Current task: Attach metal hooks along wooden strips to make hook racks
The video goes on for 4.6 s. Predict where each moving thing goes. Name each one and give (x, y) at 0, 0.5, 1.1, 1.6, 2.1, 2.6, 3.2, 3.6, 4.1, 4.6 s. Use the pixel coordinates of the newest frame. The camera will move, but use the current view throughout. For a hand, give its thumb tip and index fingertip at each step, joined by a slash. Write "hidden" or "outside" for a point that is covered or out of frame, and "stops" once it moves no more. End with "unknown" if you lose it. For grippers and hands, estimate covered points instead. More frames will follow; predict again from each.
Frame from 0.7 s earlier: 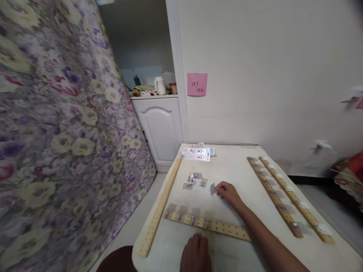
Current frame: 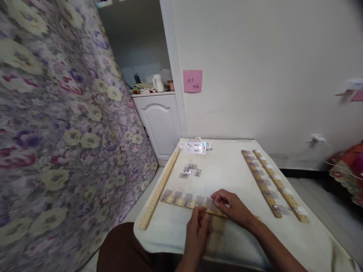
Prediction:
metal hook with clear adhesive pad: (211, 203) (209, 212) (208, 212) (215, 220) (215, 214) (212, 206) stops
left hand: (208, 214)/(208, 213) (205, 213)/(204, 222) (212, 219)/(203, 207) (212, 220)/(211, 214) (211, 223)/(210, 218) (207, 231)/(212, 217) (206, 234)/(211, 215) stops
right hand: (217, 205)/(218, 206) (214, 204)/(213, 207) (215, 210)/(214, 212) (219, 211)/(217, 213) (219, 204)/(215, 205) (213, 201)/(209, 201) stops

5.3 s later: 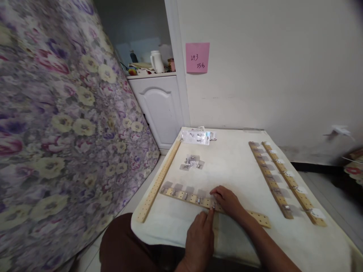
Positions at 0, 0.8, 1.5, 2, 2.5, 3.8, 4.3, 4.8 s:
metal hook with clear adhesive pad: (200, 165) (200, 165) (200, 165) (200, 165) (200, 165) (200, 165) (196, 166) (212, 170)
left hand: (206, 233)/(213, 209) (206, 232)/(212, 210) (206, 232)/(213, 209) (206, 231)/(212, 209) (205, 229)/(210, 208) (196, 224)/(203, 220) unknown
right hand: (216, 195)/(211, 195) (216, 195)/(211, 195) (214, 202)/(210, 195) (213, 201)/(209, 193) (215, 196)/(210, 192) (213, 190)/(211, 189) (198, 168)/(197, 167) (212, 171)/(213, 174)

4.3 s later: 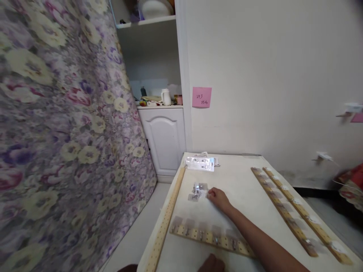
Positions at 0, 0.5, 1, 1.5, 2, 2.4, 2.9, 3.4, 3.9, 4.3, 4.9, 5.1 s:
metal hook with clear adhesive pad: (207, 194) (227, 199) (257, 264) (269, 269) (252, 239) (250, 239) (250, 240) stops
right hand: (210, 197)/(209, 196) (227, 200)/(228, 204) (266, 268)/(268, 268) (271, 264)/(264, 255) (255, 233)/(249, 229) (253, 233)/(248, 229) stops

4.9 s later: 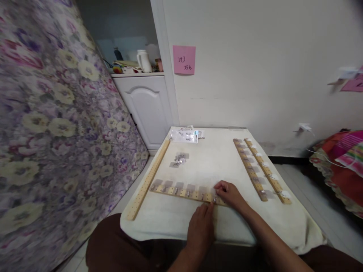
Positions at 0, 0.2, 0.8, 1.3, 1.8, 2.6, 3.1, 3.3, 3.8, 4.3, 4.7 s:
metal hook with clear adhesive pad: hidden hidden hidden hidden hidden hidden hidden hidden (185, 162) (192, 165) (197, 162)
left hand: (207, 221)/(213, 203) (208, 222)/(213, 204) (208, 223)/(213, 204) (208, 223)/(213, 203) (208, 221)/(213, 203) (207, 223)/(213, 204) (178, 175)/(182, 170) (176, 162)/(178, 155) (182, 166)/(184, 167) (186, 166)/(189, 165) (196, 161)/(197, 162)
right hand: (218, 191)/(215, 190) (218, 191)/(215, 190) (218, 191)/(215, 190) (215, 196)/(215, 190) (215, 196)/(215, 190) (221, 185)/(220, 185) (232, 187)/(229, 187) stops

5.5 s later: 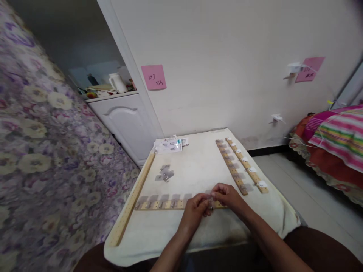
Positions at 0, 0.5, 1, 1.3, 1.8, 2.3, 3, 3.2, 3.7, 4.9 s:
left hand: (210, 201)/(212, 199) (210, 227)/(216, 225) (210, 227)/(214, 214) (210, 229)/(215, 212) (210, 229)/(215, 212) (210, 229)/(214, 211) stops

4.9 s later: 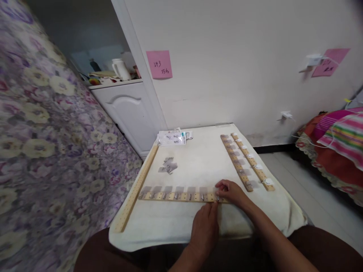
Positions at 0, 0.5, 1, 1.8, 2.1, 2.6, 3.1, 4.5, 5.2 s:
metal hook with clear adhesive pad: hidden hidden hidden hidden hidden (175, 168) (200, 173) (230, 193) (231, 194)
left hand: (212, 221)/(217, 203) (212, 220)/(216, 202) (212, 220)/(216, 202) (202, 209)/(207, 200) (169, 175)/(173, 174) (175, 170)/(175, 173) (205, 176)/(203, 178) (228, 222)/(233, 219) (228, 222)/(230, 208)
right hand: (218, 194)/(216, 188) (219, 191)/(217, 187) (217, 194)/(217, 188) (219, 188)/(218, 187) (222, 181)/(221, 181) (221, 182)/(220, 182) (218, 183)/(216, 182) (231, 187)/(229, 187) (233, 188)/(230, 188)

